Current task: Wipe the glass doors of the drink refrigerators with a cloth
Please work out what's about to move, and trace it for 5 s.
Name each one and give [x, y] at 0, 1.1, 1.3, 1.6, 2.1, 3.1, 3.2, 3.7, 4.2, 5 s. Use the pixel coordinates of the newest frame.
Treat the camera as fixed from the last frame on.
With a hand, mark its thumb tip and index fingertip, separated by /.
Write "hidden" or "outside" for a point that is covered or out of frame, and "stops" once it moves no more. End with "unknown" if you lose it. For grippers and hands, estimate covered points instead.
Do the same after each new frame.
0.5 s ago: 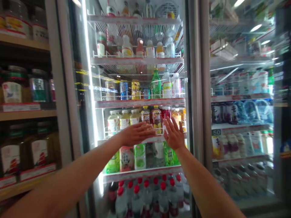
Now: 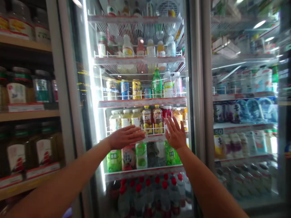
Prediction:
beige patterned cloth: [135, 133] [124, 116] [135, 129] [120, 98] [116, 94] [166, 124] [164, 127] [165, 128] [155, 107] [145, 98]
left hand: [133, 137]/[145, 138] [133, 127]/[133, 114] [134, 136]/[142, 129] [132, 106]/[126, 94] [129, 102]/[127, 90] [169, 138]/[171, 123] [152, 131]/[157, 119] [109, 110]/[106, 99] stops
right hand: [167, 130]/[166, 119] [167, 130]/[166, 119] [167, 130]/[166, 119] [167, 130]/[166, 119] [167, 130]/[166, 119] [167, 133]/[168, 120] [167, 132]/[167, 120] [166, 132]/[165, 122] [150, 112]/[152, 99] [145, 105]/[140, 93]

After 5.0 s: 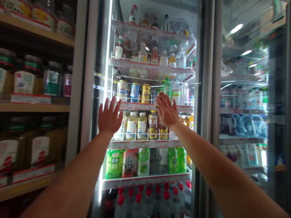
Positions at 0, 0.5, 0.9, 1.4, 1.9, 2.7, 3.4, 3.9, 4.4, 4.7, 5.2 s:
beige patterned cloth: [161, 103] [189, 123] [186, 119] [151, 122] [137, 131] [193, 155] [143, 157] [138, 137] [168, 114] [161, 126] [168, 100]
right hand: [159, 109]/[157, 98] [187, 123]/[190, 113] [182, 115]/[187, 106] [147, 128]/[149, 116] [139, 140]/[132, 130] [190, 157]/[191, 145] [145, 166]/[137, 158] [137, 144]/[132, 139] [164, 116]/[161, 116] [160, 134]/[156, 124] [167, 105]/[163, 95]

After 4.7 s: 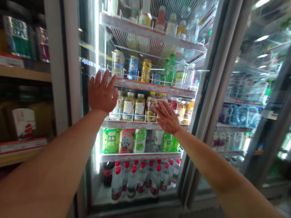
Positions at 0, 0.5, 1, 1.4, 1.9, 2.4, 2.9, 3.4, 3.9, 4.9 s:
beige patterned cloth: [160, 108] [171, 80] [169, 88] [165, 104] [170, 140] [177, 101] [176, 84] [175, 79] [180, 79] [171, 97]
right hand: [158, 116]/[154, 106] [169, 86]/[166, 73] [168, 97]/[165, 84] [166, 115]/[161, 98] [170, 142]/[164, 143] [177, 95]/[176, 91] [181, 78]/[178, 72] [171, 84]/[176, 69] [179, 83]/[183, 72] [167, 105]/[169, 92]

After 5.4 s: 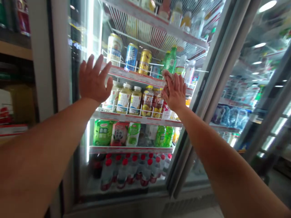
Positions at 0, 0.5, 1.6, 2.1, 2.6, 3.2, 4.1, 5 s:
beige patterned cloth: [167, 82] [161, 96] [127, 82] [115, 76] [122, 81] [124, 80] [119, 65] [131, 75]
left hand: [113, 80]/[112, 62] [113, 81]/[112, 62] [115, 83]/[110, 63] [110, 83]/[111, 65] [120, 90]/[119, 71] [133, 91]/[134, 75] [121, 79]/[126, 63] [129, 89]/[140, 80]
right hand: [163, 91]/[168, 76] [158, 101]/[157, 87] [120, 96]/[118, 79] [108, 87]/[105, 71] [174, 97]/[183, 85] [177, 101]/[185, 89] stops

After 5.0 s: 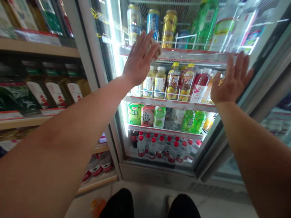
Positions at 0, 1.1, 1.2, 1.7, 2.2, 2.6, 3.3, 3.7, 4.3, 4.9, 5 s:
beige patterned cloth: [151, 48] [135, 53] [136, 51] [133, 46] [131, 50] [144, 59] [136, 53] [143, 66] [150, 69] [156, 87] [155, 73]
left hand: [150, 68]/[161, 53] [145, 55]/[144, 55] [143, 53]/[144, 53] [144, 48]/[140, 49] [135, 52]/[136, 47] [159, 73]/[156, 54] [147, 67]/[153, 52] [150, 77]/[157, 66] [156, 81]/[165, 70] [161, 91]/[171, 87] [159, 82]/[169, 75]

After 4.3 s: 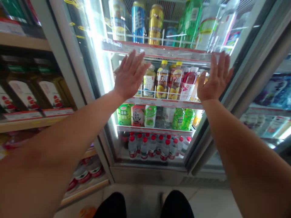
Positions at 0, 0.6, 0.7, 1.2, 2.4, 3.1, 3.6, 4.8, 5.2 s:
beige patterned cloth: [135, 67] [143, 86] [141, 71] [139, 64] [146, 79] [150, 89] [150, 91] [148, 97] [145, 93]
left hand: [143, 80]/[152, 68] [149, 91]/[159, 86] [147, 81]/[156, 73] [148, 79]/[158, 70] [150, 89]/[162, 85] [152, 92]/[163, 89] [152, 97]/[163, 94] [149, 100]/[162, 100] [146, 96]/[160, 93]

